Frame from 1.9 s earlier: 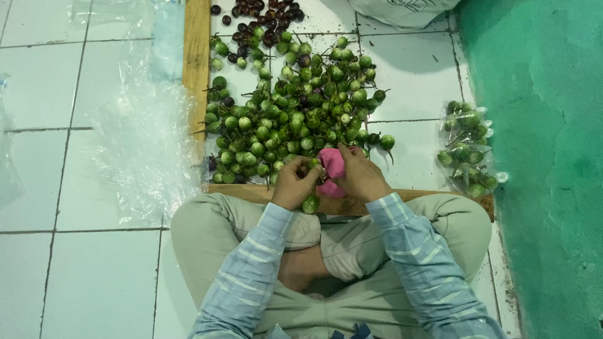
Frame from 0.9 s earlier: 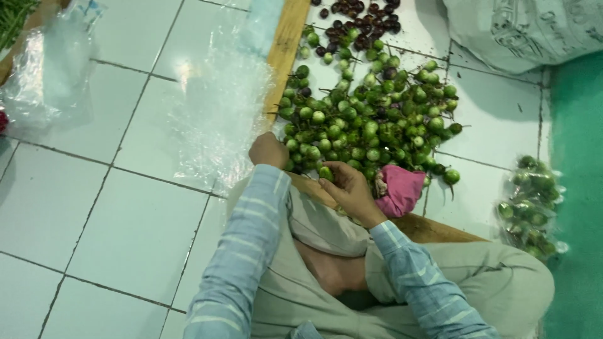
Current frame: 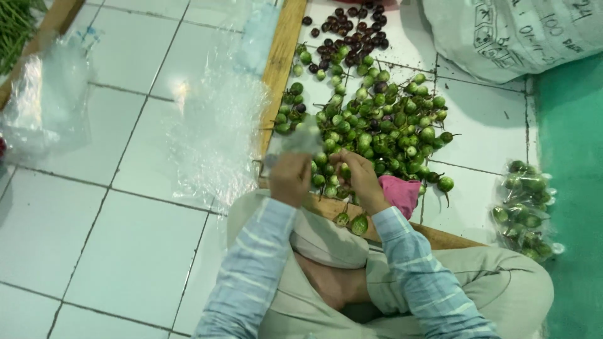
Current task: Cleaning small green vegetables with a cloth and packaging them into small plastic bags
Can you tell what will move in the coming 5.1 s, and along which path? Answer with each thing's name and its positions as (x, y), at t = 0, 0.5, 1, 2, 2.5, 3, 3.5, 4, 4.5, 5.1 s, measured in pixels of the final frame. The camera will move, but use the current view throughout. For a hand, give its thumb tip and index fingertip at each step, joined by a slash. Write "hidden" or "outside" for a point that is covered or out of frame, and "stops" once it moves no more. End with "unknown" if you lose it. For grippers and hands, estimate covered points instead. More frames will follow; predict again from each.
small clear plastic bag: (298, 143) (339, 153) (382, 157) (377, 160) (390, 174) (382, 178) (380, 184) (382, 185) (377, 185) (366, 176)
small round green eggplant: (345, 171) (383, 173) (435, 154) (401, 173) hidden hidden hidden hidden hidden hidden
larger striped green eggplant: (359, 224) (359, 224) (359, 224) (359, 224) (359, 224) (359, 224) (356, 223) (413, 190) (385, 180) hidden
left hand: (306, 159)/(308, 159) (373, 166)/(356, 159) (386, 154)/(390, 149) (387, 164)/(394, 153) (389, 159)/(395, 153) (377, 153)/(382, 152) (377, 160)/(382, 158) (380, 163)/(387, 161) (379, 166)/(384, 162) (359, 154)/(365, 152)
right hand: (343, 151)/(329, 159) (369, 164)/(366, 164) (427, 165)/(431, 140) (392, 180)/(393, 164) (402, 174)/(398, 162) (376, 225)/(373, 212) (361, 234)/(355, 219) (406, 202)/(413, 176) (375, 188)/(391, 167) (381, 190)/(381, 182)

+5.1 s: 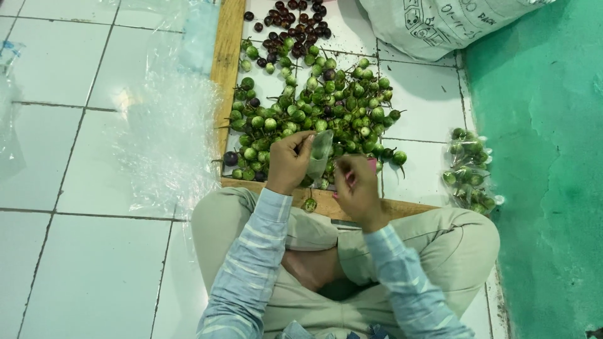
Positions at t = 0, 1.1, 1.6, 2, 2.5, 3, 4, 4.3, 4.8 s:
small clear plastic bag: (319, 158) (330, 163) (328, 162) (338, 158) (345, 163) (334, 186) (406, 147) (371, 212) (345, 212)
small round green eggplant: (309, 203) (340, 151) hidden hidden hidden hidden hidden hidden hidden
left hand: (310, 137)/(316, 135) (323, 139)/(330, 138) (322, 139)/(328, 138) (327, 167)/(327, 134) (340, 174)/(343, 187) (330, 192)/(336, 196) (381, 165)/(389, 156) (371, 187)/(373, 187) (350, 184)/(349, 192)
right hand: (337, 170)/(335, 162) (337, 158)/(345, 140) (325, 180)/(332, 163) (334, 159)/(346, 173) (373, 133)/(380, 142) (347, 185)/(345, 185) (370, 182)/(364, 188) (356, 184)/(353, 180) (346, 194)/(337, 189)

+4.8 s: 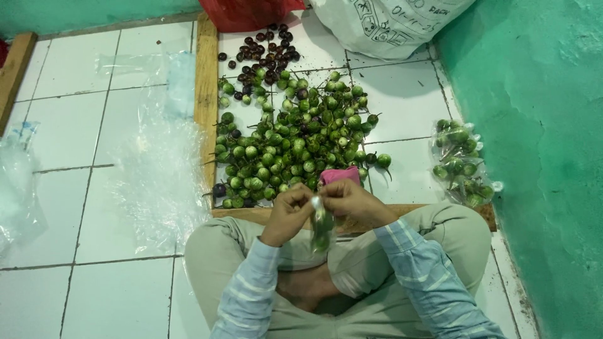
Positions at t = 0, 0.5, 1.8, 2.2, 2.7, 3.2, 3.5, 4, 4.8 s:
small clear plastic bag: (321, 226) (319, 201) (318, 191) (315, 191) (312, 193) (321, 185) (367, 163) (478, 163) (467, 169)
left hand: (319, 198)/(320, 206) (319, 191)/(323, 190) (315, 181)/(317, 180) (315, 183)/(317, 184) (312, 182)/(313, 188) (307, 179)/(304, 171) (348, 178)/(344, 161) (469, 171)/(466, 150) (387, 200)/(387, 191)
right hand: (322, 208)/(312, 205) (322, 185)/(319, 179) (320, 187)/(321, 170) (320, 187)/(324, 176) (319, 183)/(313, 181) (325, 196)/(324, 176) (374, 168)/(376, 149) (480, 167)/(497, 167) (404, 167)/(410, 154)

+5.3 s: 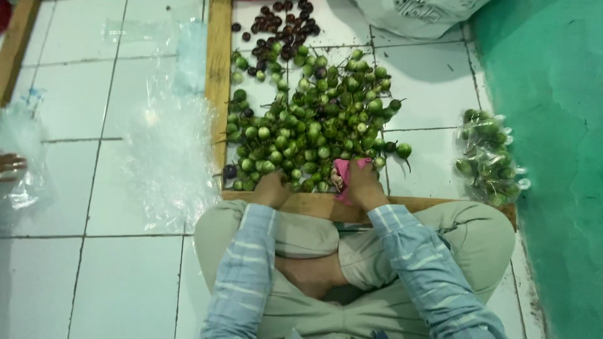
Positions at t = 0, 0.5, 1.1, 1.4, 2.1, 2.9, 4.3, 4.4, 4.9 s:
pink cloth: (347, 178) (353, 168) (323, 168) (332, 165) (326, 175) (321, 172) (319, 170) (317, 174) (333, 168)
left hand: (291, 187)/(285, 180) (300, 189)/(299, 188) (311, 171)/(316, 172) (316, 165)/(317, 169) (325, 171)/(325, 175) (314, 169)/(318, 162) (318, 172)/(316, 169) (318, 173)/(318, 172) (318, 165)/(319, 166)
right hand: (343, 198)/(353, 167) (360, 174)/(355, 164) (314, 178)/(318, 159) (331, 159)/(331, 167) (329, 166)/(326, 162) (324, 168)/(326, 173) (317, 181)/(325, 151) (319, 178)/(323, 155) (329, 159)/(332, 162)

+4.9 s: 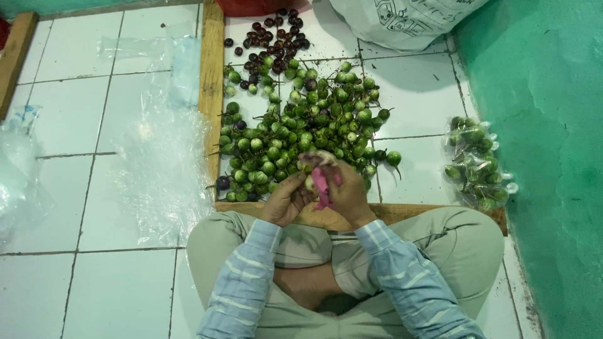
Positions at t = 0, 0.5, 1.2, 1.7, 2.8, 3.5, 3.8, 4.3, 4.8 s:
pink cloth: (322, 178) (317, 183) (317, 180) (331, 171) (335, 172) (318, 183) (369, 158) (391, 157) (385, 161)
small round green eggplant: (310, 183) hidden hidden (307, 172) (319, 186) (317, 196) (316, 199) (329, 216) (335, 215)
left hand: (308, 175)/(309, 176) (310, 179)/(312, 172) (307, 174)/(312, 167) (301, 171)/(308, 171) (323, 191)/(309, 157) (306, 176)/(304, 177) (331, 207)/(322, 201) (336, 218)/(330, 212) (339, 219)/(332, 213)
right hand: (318, 170)/(322, 173) (315, 176)/(318, 179) (309, 180)/(311, 168) (329, 171)/(327, 163) (325, 167)/(325, 160) (315, 174)/(311, 173) (381, 135)/(369, 143) (403, 130)/(392, 143) (396, 135)/(384, 142)

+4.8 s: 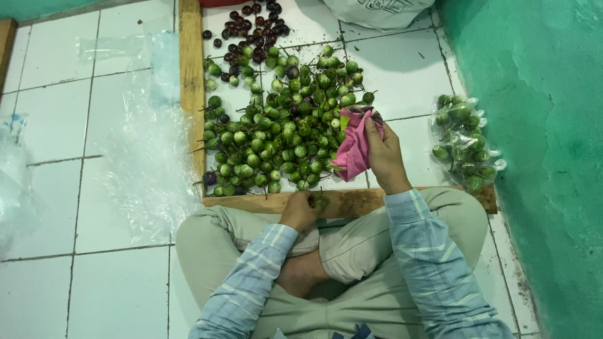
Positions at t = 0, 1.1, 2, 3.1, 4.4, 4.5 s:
pink cloth: (356, 143) (343, 151) (307, 175) (290, 173) (293, 176) (293, 179)
left hand: (323, 204)/(317, 199) (307, 185)/(291, 180) (303, 180)/(302, 164) (289, 172)/(292, 169) (295, 171)/(298, 164) (292, 178)/(295, 174)
right hand: (365, 115)/(355, 123) (349, 122)/(340, 132) (300, 178)/(300, 160) (292, 177)/(296, 163) (287, 180)/(295, 149) (286, 178)/(293, 156)

